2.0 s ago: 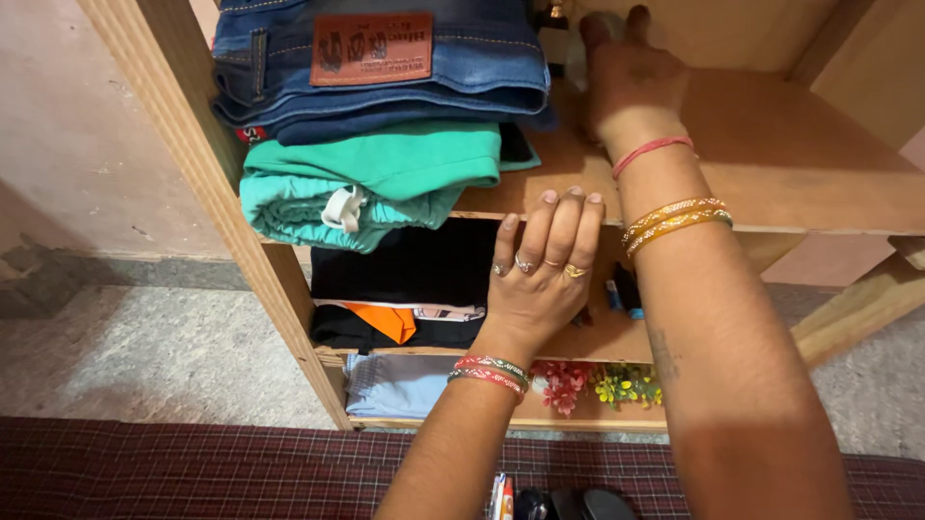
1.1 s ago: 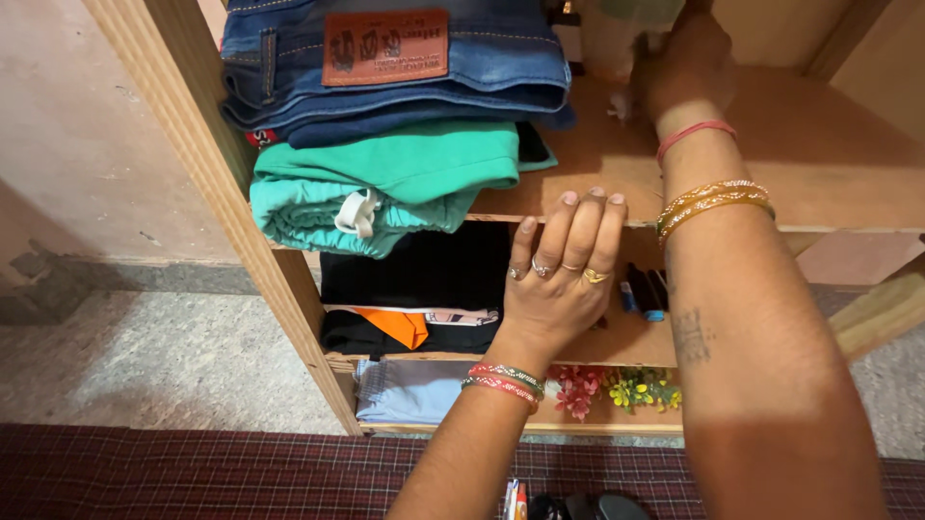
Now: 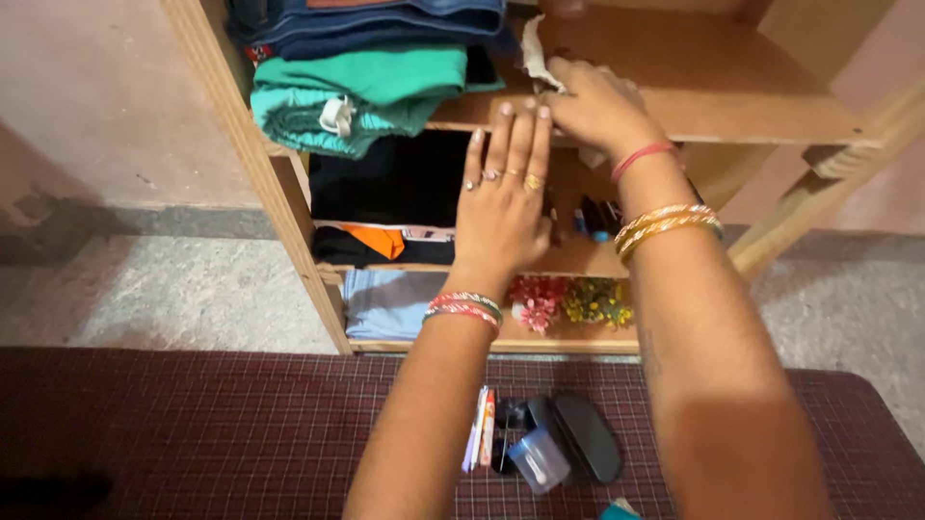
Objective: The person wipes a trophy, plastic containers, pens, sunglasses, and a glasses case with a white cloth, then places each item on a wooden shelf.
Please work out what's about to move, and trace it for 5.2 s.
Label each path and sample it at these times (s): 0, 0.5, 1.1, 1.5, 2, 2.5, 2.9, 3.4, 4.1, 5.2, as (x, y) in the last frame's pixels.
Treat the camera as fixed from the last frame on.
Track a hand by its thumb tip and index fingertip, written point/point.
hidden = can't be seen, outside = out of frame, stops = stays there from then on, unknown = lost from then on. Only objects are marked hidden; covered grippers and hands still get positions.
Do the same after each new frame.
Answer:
white cloth: (538, 58) (540, 108) (536, 116) (502, 292) (539, 348) (473, 412) (507, 420) (527, 407) (531, 404) (552, 391)
clear container with blue lid: (539, 459) (539, 459) (564, 486) (507, 381) (473, 369) (479, 397) (483, 417) (492, 420) (527, 459) (554, 492)
left hand: (540, 206)/(541, 104) (523, 433)/(504, 380) (575, 511)/(544, 463) (526, 384)/(482, 327) (438, 347)/(451, 320) (463, 355)/(488, 342) (467, 359)/(490, 355) (458, 359)/(486, 359) (512, 398)/(504, 387) (525, 424)/(520, 426)
right hand: (546, 100)/(552, 79) (567, 163)/(557, 76) (562, 166)/(557, 75) (507, 323)/(506, 281) (556, 366)/(559, 356) (483, 460)/(489, 359) (525, 441)/(508, 388) (544, 442)/(526, 386) (536, 394)/(520, 377) (578, 371)/(533, 377)

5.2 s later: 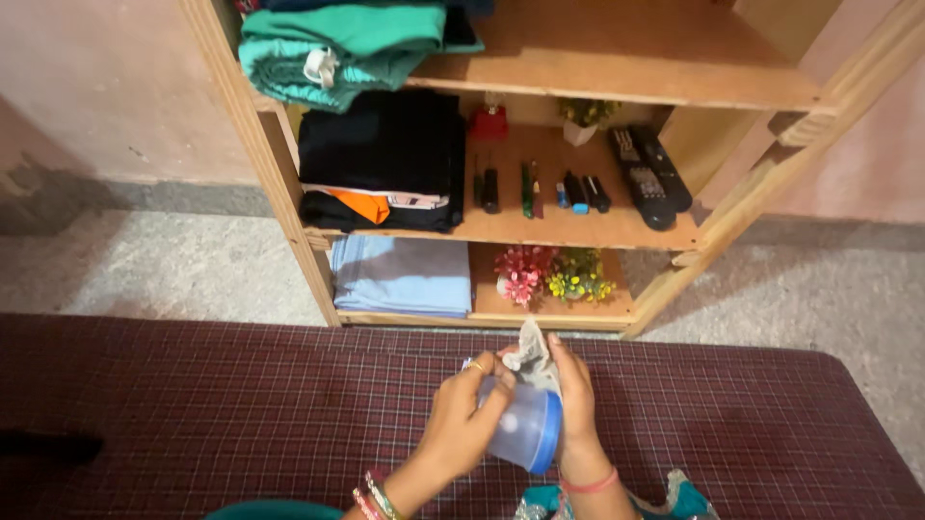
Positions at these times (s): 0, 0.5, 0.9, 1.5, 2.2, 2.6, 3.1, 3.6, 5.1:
white cloth: (532, 358) (499, 416) (532, 372) (564, 357) (548, 405) (553, 376) (492, 356) (471, 371) (508, 349)
clear container with blue lid: (522, 426) (495, 351) (490, 353) (521, 376) (533, 348) (481, 322) (492, 334) (476, 342) (483, 395)
left hand: (504, 383)/(500, 388) (473, 349)/(466, 318) (524, 379)/(472, 311) (532, 382)/(496, 332) (537, 383)/(489, 309) (481, 335)/(461, 299) (450, 331)/(478, 313) (429, 336)/(471, 335) (443, 367)/(464, 362)
right hand: (557, 339)/(515, 345) (529, 403)/(512, 363) (543, 401)/(544, 343) (558, 400)/(545, 358) (560, 371)/(543, 348) (582, 401)/(575, 354) (450, 445)/(466, 370) (477, 437)/(458, 399) (499, 413)/(501, 359)

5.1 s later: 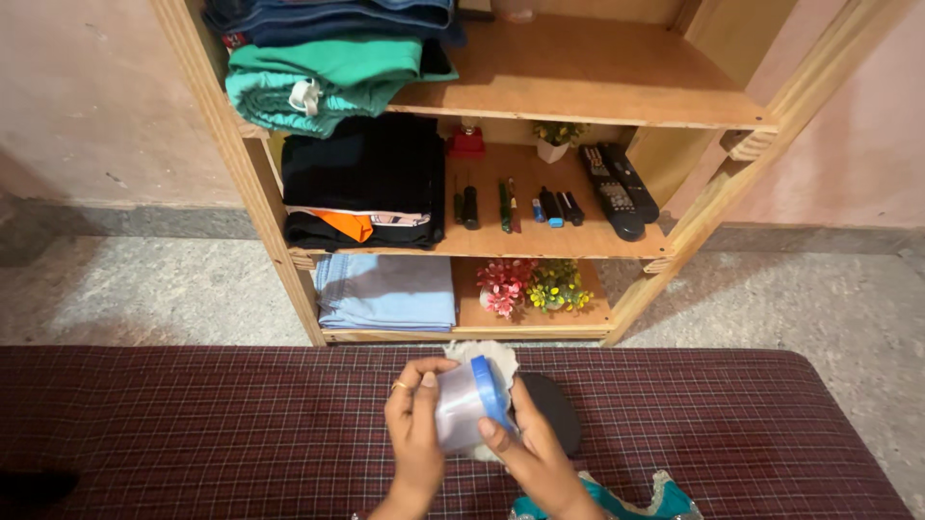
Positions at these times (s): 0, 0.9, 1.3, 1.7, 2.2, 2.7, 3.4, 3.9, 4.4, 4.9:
white cloth: (491, 358) (521, 442) (621, 335) (641, 138) (600, 74) (594, 71) (607, 81) (591, 52) (580, 149) (544, 421)
clear container with blue lid: (470, 404) (496, 377) (577, 259) (620, 61) outside (559, 5) (559, 5) (559, 5) hidden hidden
left hand: (430, 379)/(450, 373) (516, 411)/(461, 331) (519, 295)/(494, 214) (503, 180)/(506, 101) (491, 127)/(500, 95) (491, 130)/(500, 101) (493, 135)/(505, 103) (497, 165)/(501, 100) (499, 289)/(496, 226) (453, 433)/(443, 408)
right hand: (485, 420)/(485, 369) (509, 411)/(540, 344) (582, 292)/(608, 229) (610, 81)/(651, 26) (579, 18)/outside (578, 2)/outside (580, 43)/(592, 8) (573, 69)/(574, 47) (598, 154)/(564, 130) (587, 403)/(559, 386)

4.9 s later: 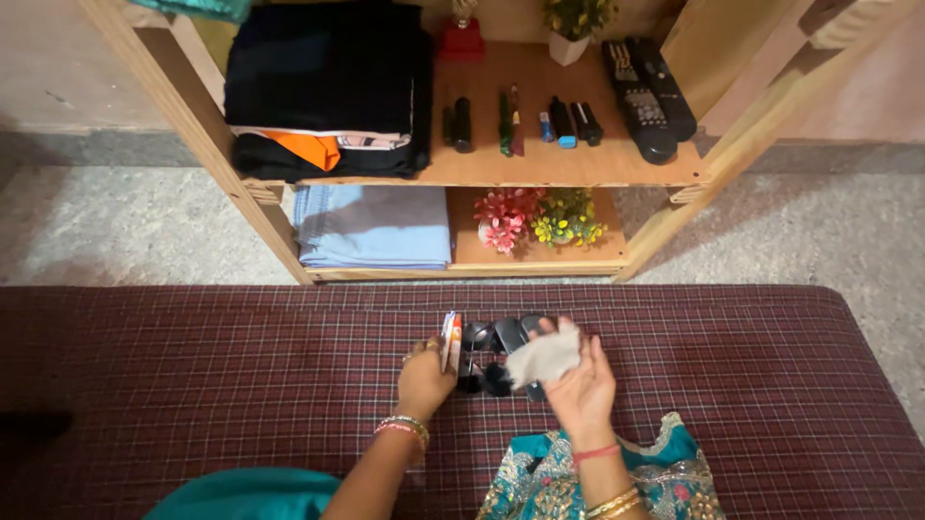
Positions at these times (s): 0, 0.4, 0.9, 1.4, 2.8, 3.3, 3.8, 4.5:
white cloth: (543, 357) (512, 372) (486, 311) (419, 325) (368, 371) (378, 337) (373, 318) (395, 405)
pair of white and purple pens: (447, 339) (446, 341) (433, 331) (406, 314) (386, 321) (381, 342) (392, 336) (407, 328)
left hand: (447, 364)/(437, 339) (444, 364)/(435, 346) (436, 337)/(441, 321) (410, 326)/(417, 313) (376, 323)/(406, 304) (361, 322)/(392, 312) (386, 344)/(419, 318) (394, 338)/(407, 313)
right hand: (592, 338)/(561, 320) (532, 364)/(531, 329) (496, 351)/(470, 299) (410, 358)/(442, 304) (388, 400)/(373, 349) (390, 370)/(384, 321) (360, 360)/(369, 310) (411, 442)/(402, 386)

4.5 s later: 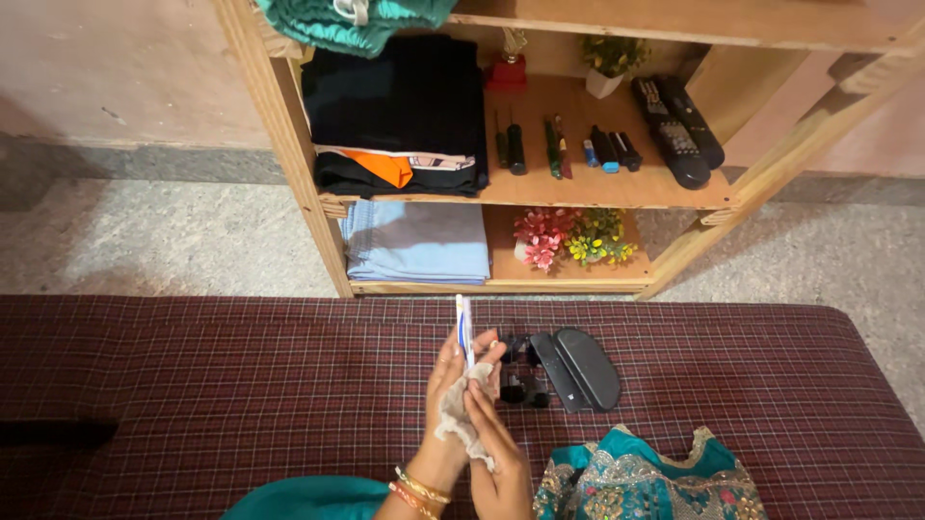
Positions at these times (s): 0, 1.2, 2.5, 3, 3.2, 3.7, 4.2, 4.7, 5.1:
white cloth: (462, 412) (455, 342) (490, 417) (452, 401) (460, 362) (486, 428) (553, 404) (535, 388) (444, 374)
pair of white and purple pens: (465, 339) hidden (477, 344) (471, 333) (486, 313) (425, 342) (448, 345) (457, 351) (459, 321)
left hand: (456, 349)/(466, 325) (446, 358)/(471, 327) (472, 362)/(493, 362) (466, 356)/(490, 339) (455, 371)/(482, 340) (428, 340)/(439, 328) (437, 335)/(463, 311) (452, 350)/(462, 327) (455, 360)/(478, 331)
right hand: (477, 448)/(470, 393) (436, 372)/(466, 317) (474, 425)/(489, 383) (469, 434)/(479, 374) (455, 403)/(481, 342) (503, 438)/(489, 408) (570, 398)/(574, 374) (559, 389)/(560, 363) (439, 419)/(453, 354)

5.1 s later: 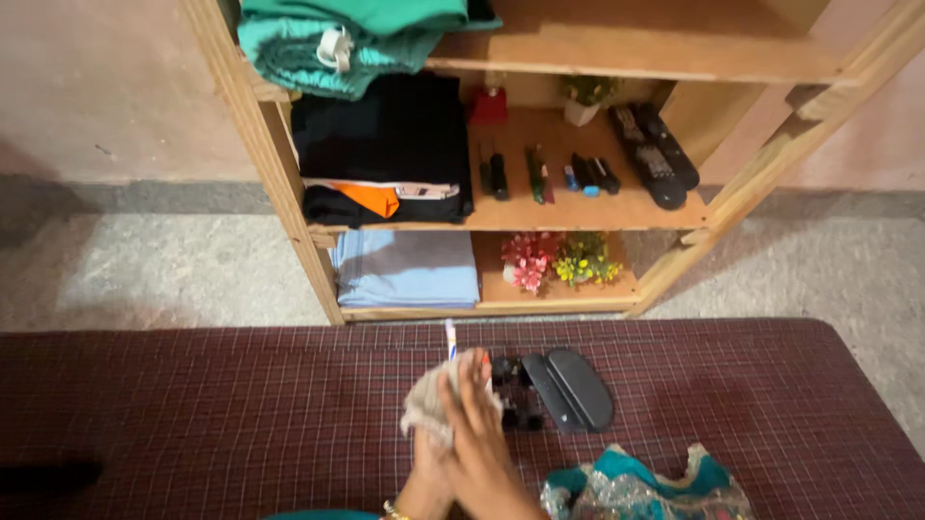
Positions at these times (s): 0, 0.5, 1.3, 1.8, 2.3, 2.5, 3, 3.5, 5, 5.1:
white cloth: (437, 397) (430, 413) (444, 395) (526, 377) (425, 415) (438, 362) (457, 355) (491, 425) (495, 471) (518, 481)
pair of white and purple pens: (451, 344) (446, 352) (462, 342) (461, 387) (427, 359) (443, 331) (436, 344) (429, 359) (439, 370) (451, 372)
left hand: (448, 383)/(470, 353) (428, 375)/(447, 342) (443, 374)/(473, 350) (456, 382)/(475, 371) (413, 370)/(438, 336) (433, 391)/(455, 359) (450, 390)/(472, 361) (431, 359)/(437, 330) (430, 361)/(450, 347) (442, 362)/(461, 348)
right hand: (433, 443)/(445, 377) (435, 440)/(443, 383) (444, 427)/(458, 372) (528, 406)/(525, 364) (424, 460)/(425, 403) (435, 406)/(439, 354) (450, 396)/(457, 343) (505, 442)/(502, 402) (515, 459)/(494, 456) (544, 435)/(518, 433)

